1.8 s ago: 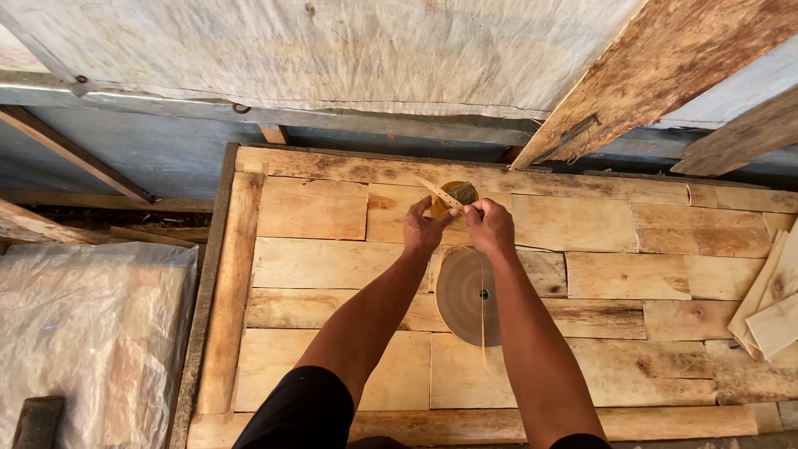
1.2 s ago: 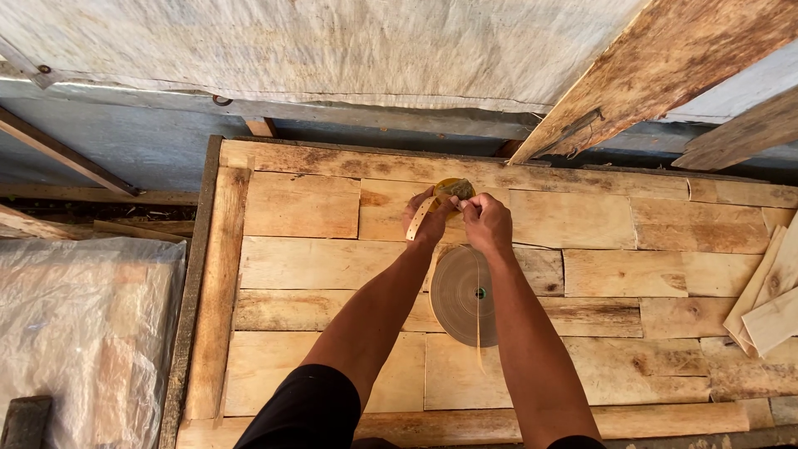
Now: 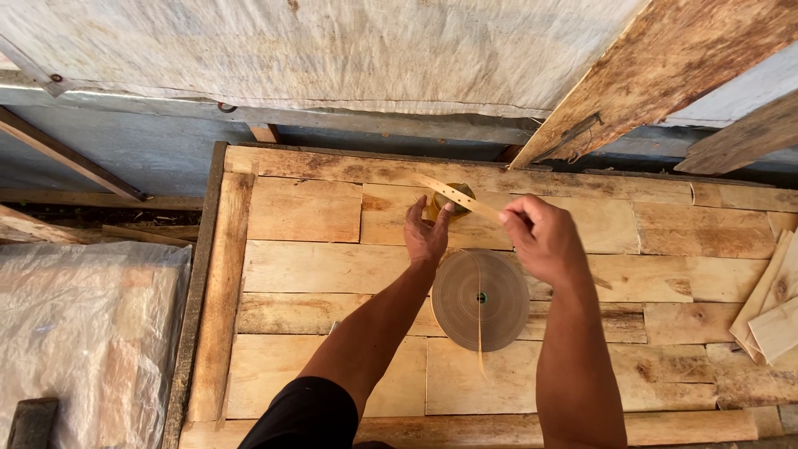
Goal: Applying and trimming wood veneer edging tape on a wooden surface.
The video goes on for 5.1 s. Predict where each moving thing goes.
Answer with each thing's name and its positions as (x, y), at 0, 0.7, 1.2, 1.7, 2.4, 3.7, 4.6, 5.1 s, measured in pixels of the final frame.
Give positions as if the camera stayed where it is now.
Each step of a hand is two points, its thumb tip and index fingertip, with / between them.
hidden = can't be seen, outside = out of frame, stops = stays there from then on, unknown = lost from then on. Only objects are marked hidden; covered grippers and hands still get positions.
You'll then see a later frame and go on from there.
perforated tan veneer tape strip: (461, 198) (456, 217) (453, 204) (432, 193) (502, 212) (498, 193) (484, 198) (460, 212)
left hand: (452, 205)/(426, 197) (435, 206)/(430, 214) (442, 212)/(431, 194) (456, 194)/(411, 193) (450, 193)/(418, 197) (451, 216)/(449, 224) (448, 218)/(445, 223) (417, 256)/(411, 265)
right hand: (501, 214)/(506, 215) (476, 221)/(480, 225) (476, 210)/(482, 212) (460, 197)/(467, 198) (553, 225)/(558, 232) (526, 169)/(543, 148) (463, 198)/(469, 197) (464, 198)/(467, 201)

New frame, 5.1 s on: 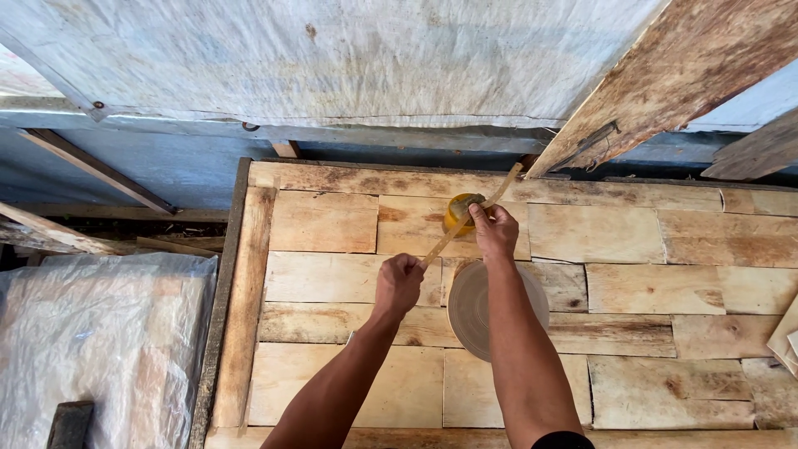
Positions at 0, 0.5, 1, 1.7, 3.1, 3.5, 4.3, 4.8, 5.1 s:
perforated tan veneer tape strip: (468, 220) (422, 283) (331, 415) (308, 423) (269, 399) outside (254, 367) (207, 359) (246, 327)
left hand: (424, 263)/(419, 272) (375, 342)/(374, 353) (323, 425)/(321, 433) outside outside (187, 437)/(212, 429) (250, 357)/(255, 359) (226, 353)/(232, 360) (247, 333)/(252, 341)
right hand: (472, 205)/(476, 208) (471, 207)/(478, 206) (478, 209)/(493, 200) (376, 332)/(348, 358) (355, 325)/(359, 301) outside (206, 354)/(174, 331) (170, 382)/(201, 337) (219, 343)/(235, 312)

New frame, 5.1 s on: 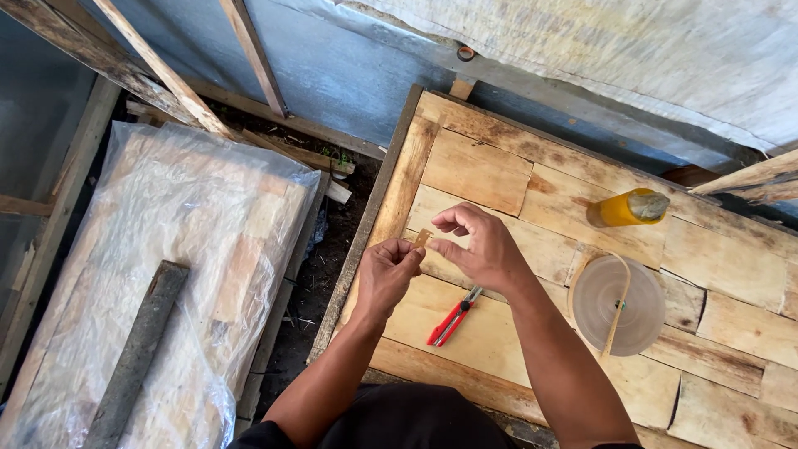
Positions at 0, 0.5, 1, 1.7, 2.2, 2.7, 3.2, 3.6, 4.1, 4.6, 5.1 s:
perforated tan veneer tape strip: (420, 242) (421, 239) (421, 190) (421, 190) (420, 192) (420, 193) (421, 194) (420, 196) (418, 205) (417, 259) (286, 257)
left hand: (422, 248)/(420, 256) (426, 228)/(425, 238) (420, 194)/(414, 205) (417, 195)/(410, 202) (417, 197)/(410, 202) (417, 200)/(410, 205) (419, 196)/(411, 205) (419, 202)/(414, 207) (435, 215)/(435, 223) (435, 241)/(433, 241) (192, 244)/(203, 244)
right hand: (426, 247)/(437, 224) (434, 208)/(438, 209) (426, 178)/(430, 180) (423, 180)/(427, 180) (423, 182)/(427, 183) (427, 177)/(438, 176) (419, 196)/(437, 176) (418, 198)/(439, 175) (419, 200)/(441, 173) (421, 209)/(436, 169) (452, 300)/(442, 291)

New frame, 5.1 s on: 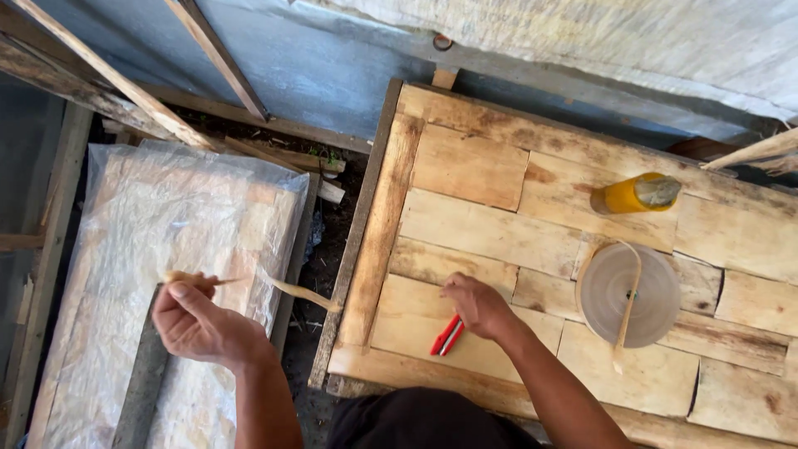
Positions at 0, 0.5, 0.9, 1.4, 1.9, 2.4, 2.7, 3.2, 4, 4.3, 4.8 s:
perforated tan veneer tape strip: (277, 284) (267, 260) (290, 259) (316, 258) hidden hidden hidden hidden (310, 275) (372, 296) (547, 355)
red utility knife: (450, 333) (451, 346) (445, 261) (426, 177) (423, 178) (419, 187) (421, 192) (422, 166) (454, 343) (495, 351) (495, 351)
left hand: (174, 284)/(186, 281) (315, 257)/(293, 250) (360, 263)/(303, 261) (366, 263)/(305, 259) (367, 263)/(307, 258) (366, 262)/(308, 257) (365, 263)/(308, 258) (365, 263)/(307, 258) (292, 275)/(276, 276) (308, 295)/(307, 296) (547, 375)/(540, 374)
right hand: (457, 304)/(445, 295) (456, 334)/(455, 336) (458, 268)/(451, 260) (430, 183)/(430, 170) (434, 181)/(431, 181) (434, 186)/(426, 186) (437, 187)/(430, 189) (430, 169)/(427, 170) (461, 345)/(460, 338) (465, 345)/(465, 333) (558, 347)/(526, 329)

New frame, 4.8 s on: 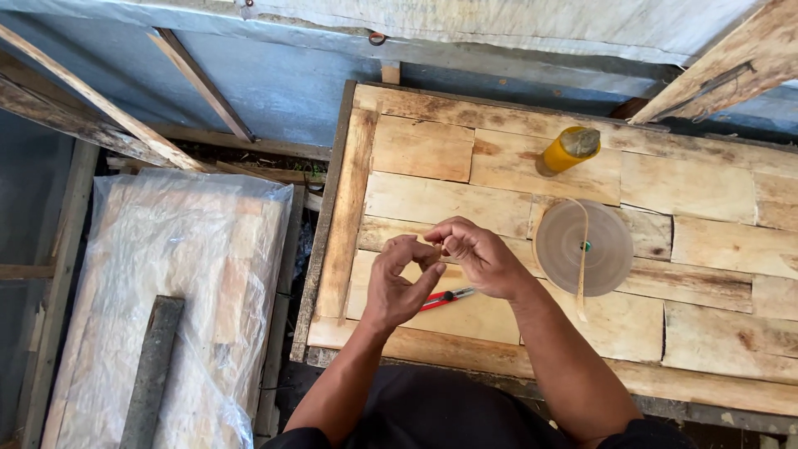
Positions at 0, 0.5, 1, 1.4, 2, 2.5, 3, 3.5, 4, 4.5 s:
perforated tan veneer tape strip: (441, 251) (451, 265) (471, 256) (473, 254) (471, 238) (466, 242) (466, 243) (464, 242) (459, 242) (460, 247)
left hand: (441, 265)/(433, 263) (465, 274)/(461, 260) (468, 276)/(447, 202) (470, 256)/(468, 251) (472, 210)/(471, 219) (465, 194)/(462, 205) (465, 193)/(462, 204) (466, 198)/(457, 209) (458, 207)/(454, 213) (462, 201)/(455, 214)
right hand: (447, 241)/(430, 238) (465, 258)/(470, 255) (477, 264)/(486, 263) (488, 240)/(494, 240) (473, 187)/(478, 185) (464, 179)/(468, 178) (465, 178)/(469, 177) (464, 181)/(471, 180) (464, 177)/(477, 171) (460, 202)/(473, 173)

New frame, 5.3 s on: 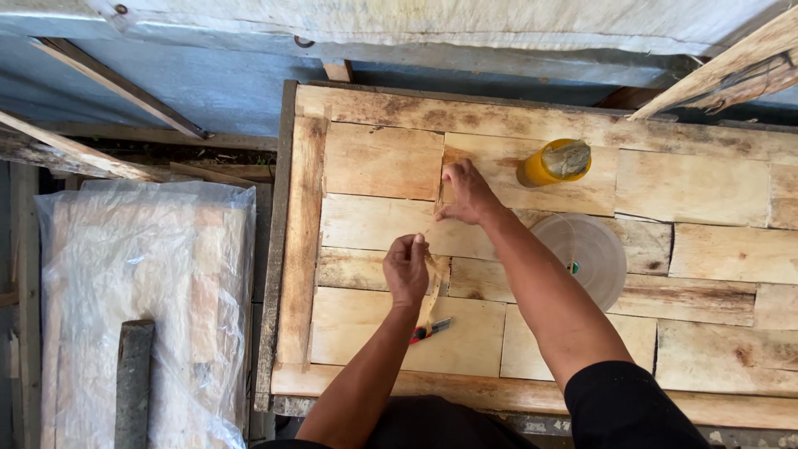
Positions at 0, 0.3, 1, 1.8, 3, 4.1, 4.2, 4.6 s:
perforated tan veneer tape strip: (431, 274) (423, 277) (427, 266) (419, 256) (438, 333) (457, 222) (461, 208) (450, 191)
left hand: (420, 237)/(422, 242) (409, 240)/(412, 237) (436, 267)/(433, 265) (413, 284)/(413, 248) (431, 345)/(457, 321) (453, 235)/(451, 232) (454, 217)/(453, 223) (449, 190)/(449, 203)
right hand: (438, 218)/(447, 178) (443, 201)/(444, 193) (442, 254)/(450, 254) (449, 290)/(472, 233) (450, 325)/(489, 261) (484, 218)/(519, 157) (484, 195)/(512, 141) (482, 155)/(506, 111)

